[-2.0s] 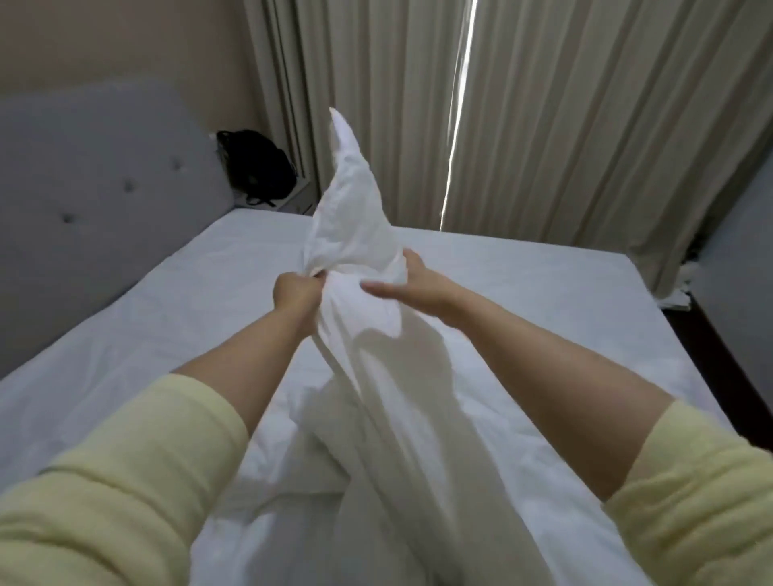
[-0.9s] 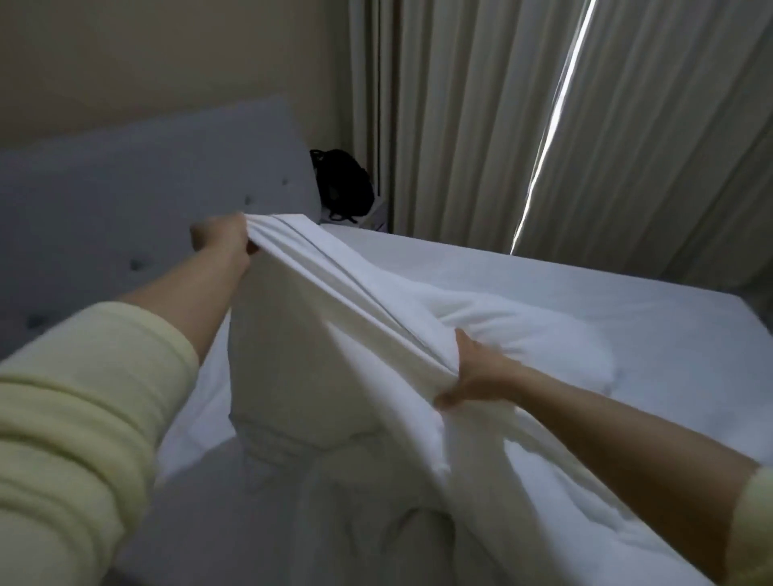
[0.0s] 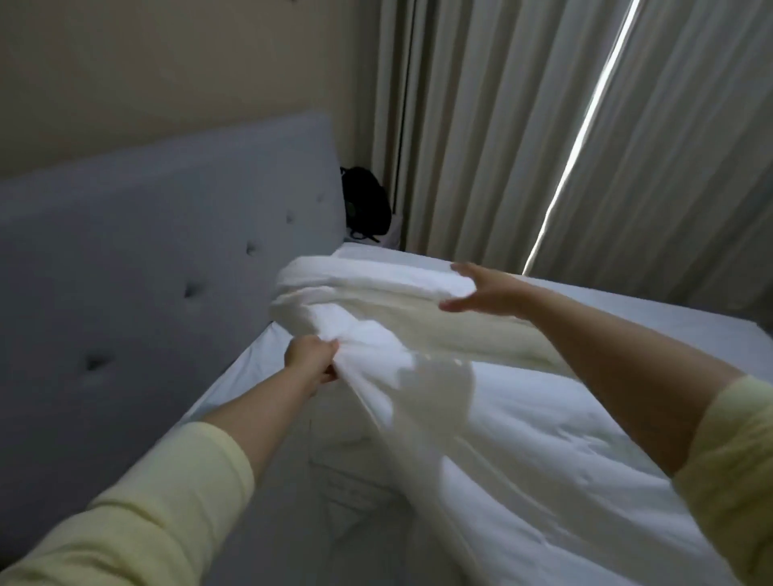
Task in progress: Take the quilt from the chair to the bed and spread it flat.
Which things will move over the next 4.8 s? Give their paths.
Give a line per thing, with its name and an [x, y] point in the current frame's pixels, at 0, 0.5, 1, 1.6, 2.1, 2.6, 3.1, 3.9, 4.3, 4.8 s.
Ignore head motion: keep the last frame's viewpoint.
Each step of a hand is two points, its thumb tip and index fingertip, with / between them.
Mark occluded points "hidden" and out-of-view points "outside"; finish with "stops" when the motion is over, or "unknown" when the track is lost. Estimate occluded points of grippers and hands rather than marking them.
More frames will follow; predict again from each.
white quilt: [471, 435] [538, 499] [574, 513] [551, 514] [593, 537] [550, 524] [573, 543] [421, 503] [394, 464] [379, 424]
left hand: [339, 342]/[334, 342] [410, 412]/[400, 415] [572, 433]/[545, 404] [529, 455]/[505, 429] [589, 454]/[549, 386] [597, 467]/[554, 424] [543, 439]/[537, 438] [315, 436]/[294, 423] [327, 435]/[289, 402] [320, 368]/[315, 368]
right hand: [436, 308]/[450, 269] [598, 488]/[605, 461] [697, 522]/[711, 535] [657, 503]/[648, 507] [668, 434]/[694, 418] [661, 452]/[669, 452] [672, 460]/[669, 476] [426, 407]/[428, 386] [416, 406]/[415, 363] [419, 372]/[424, 377]

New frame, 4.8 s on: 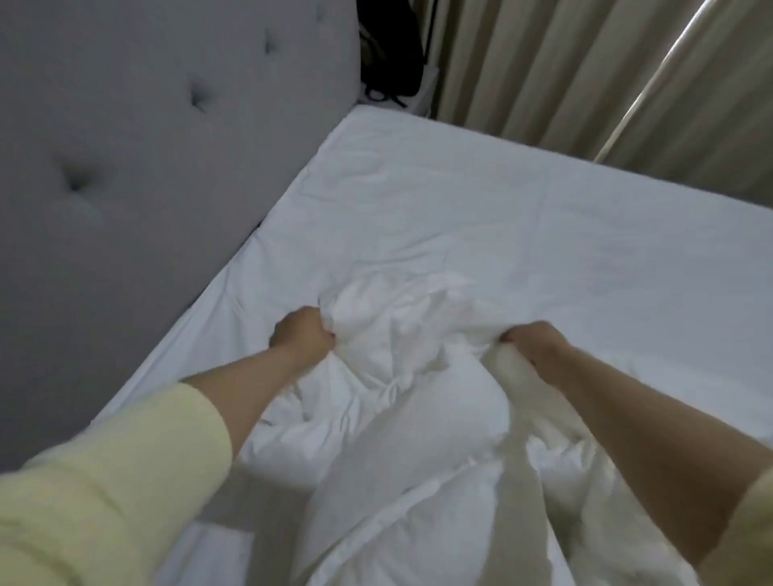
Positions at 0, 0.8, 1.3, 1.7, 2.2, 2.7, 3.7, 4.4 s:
white quilt: [441, 447] [442, 380] [439, 444] [52, 445] [417, 410] [417, 410] outside outside
left hand: [328, 333]/[319, 329] [358, 366]/[301, 323] [326, 427]/[310, 410] outside [436, 570]/[430, 471] outside outside outside
right hand: [500, 340]/[504, 344] [441, 331]/[460, 293] [378, 452]/[402, 449] outside/[73, 249] outside outside outside outside

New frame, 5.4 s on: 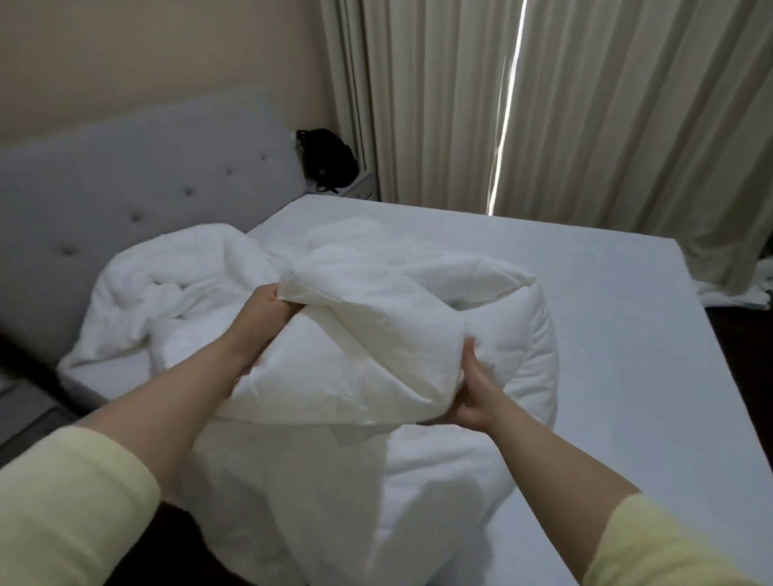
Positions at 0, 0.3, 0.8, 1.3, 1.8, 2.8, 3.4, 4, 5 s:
white quilt: [350, 362] [313, 392] [259, 432] [325, 363] [297, 394] [385, 342] [474, 276] [467, 293] [407, 322]
left hand: [313, 292]/[323, 298] [191, 520]/[218, 498] [281, 555]/[306, 527] [113, 344]/[140, 311] [38, 470]/[66, 440] [471, 446]/[432, 403] [565, 249]/[572, 255] [458, 312]/[436, 304] [432, 287]/[439, 290]
right hand: [461, 336]/[419, 366] [361, 400]/[357, 392] [318, 474]/[297, 491] [276, 441]/[322, 395] [325, 314]/[320, 327] [475, 387]/[476, 388] [534, 306]/[571, 290] [558, 283]/[564, 267] [436, 410]/[422, 425]

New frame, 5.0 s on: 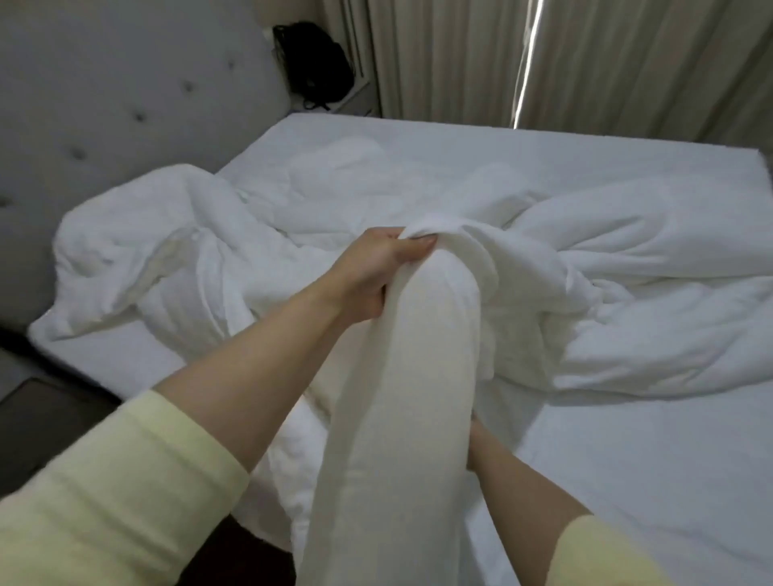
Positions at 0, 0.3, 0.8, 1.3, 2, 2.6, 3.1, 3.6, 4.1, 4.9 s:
white quilt: [399, 296] [489, 337] [737, 462] outside outside [384, 276] [384, 276] [384, 276] [384, 276] [129, 262]
left hand: [434, 246]/[444, 253] [473, 251]/[485, 262] outside outside unknown
right hand: [443, 400]/[425, 415] [530, 384]/[519, 406] outside outside unknown

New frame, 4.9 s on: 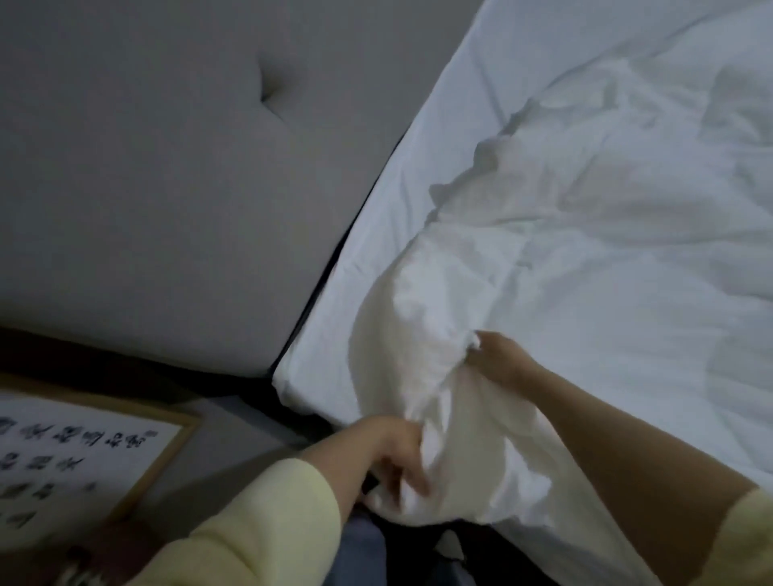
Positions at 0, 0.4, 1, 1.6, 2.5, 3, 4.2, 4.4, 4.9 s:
white quilt: [592, 290] [616, 331] [503, 306] [549, 305] [746, 303] stops
left hand: [420, 494]/[423, 488] [419, 335]/[377, 310] [331, 334]/[320, 321] [334, 346]/[337, 335] unknown
right hand: [468, 353]/[463, 349] [470, 361]/[471, 344] [388, 266]/[388, 261] [418, 299]/[418, 282] unknown

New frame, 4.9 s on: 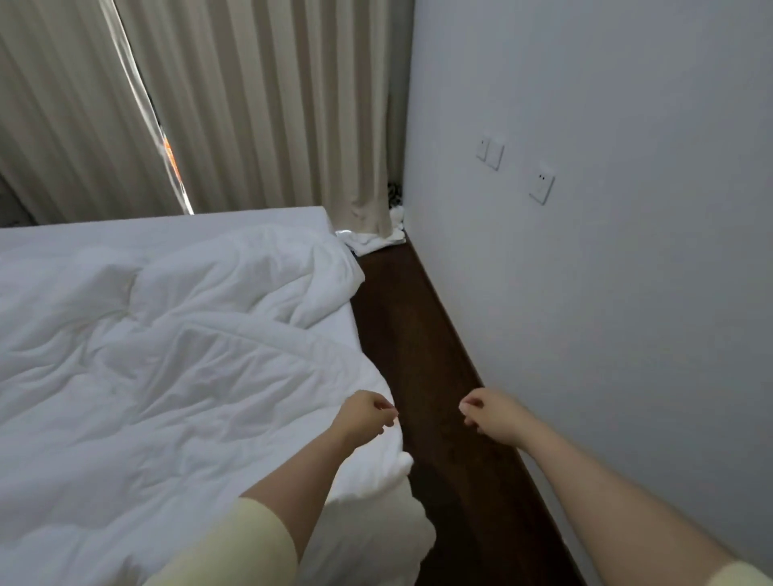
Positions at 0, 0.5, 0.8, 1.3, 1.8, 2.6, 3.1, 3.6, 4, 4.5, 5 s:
white quilt: [175, 381] [175, 381] [175, 381] [175, 381] [175, 381] [222, 278] [228, 255] [228, 255] [228, 255] [228, 255] [269, 385]
left hand: [393, 408]/[395, 415] [395, 269]/[400, 273] [400, 225]/[404, 227] [338, 210]/[334, 215] [308, 228]/[295, 234] [319, 180]/[322, 178] [315, 137]/[310, 147] [348, 169]/[347, 178] [410, 196]/[407, 195] [413, 286]/[411, 300] [408, 448]/[421, 462]
right hand: [461, 405]/[460, 414] [461, 251]/[460, 259] [439, 221]/[436, 227] [366, 188]/[364, 193] [312, 212]/[310, 210] [291, 168]/[291, 169] [283, 135]/[276, 136] [317, 160]/[310, 167] [373, 192]/[367, 204] [369, 282]/[358, 298] [398, 428]/[364, 448]

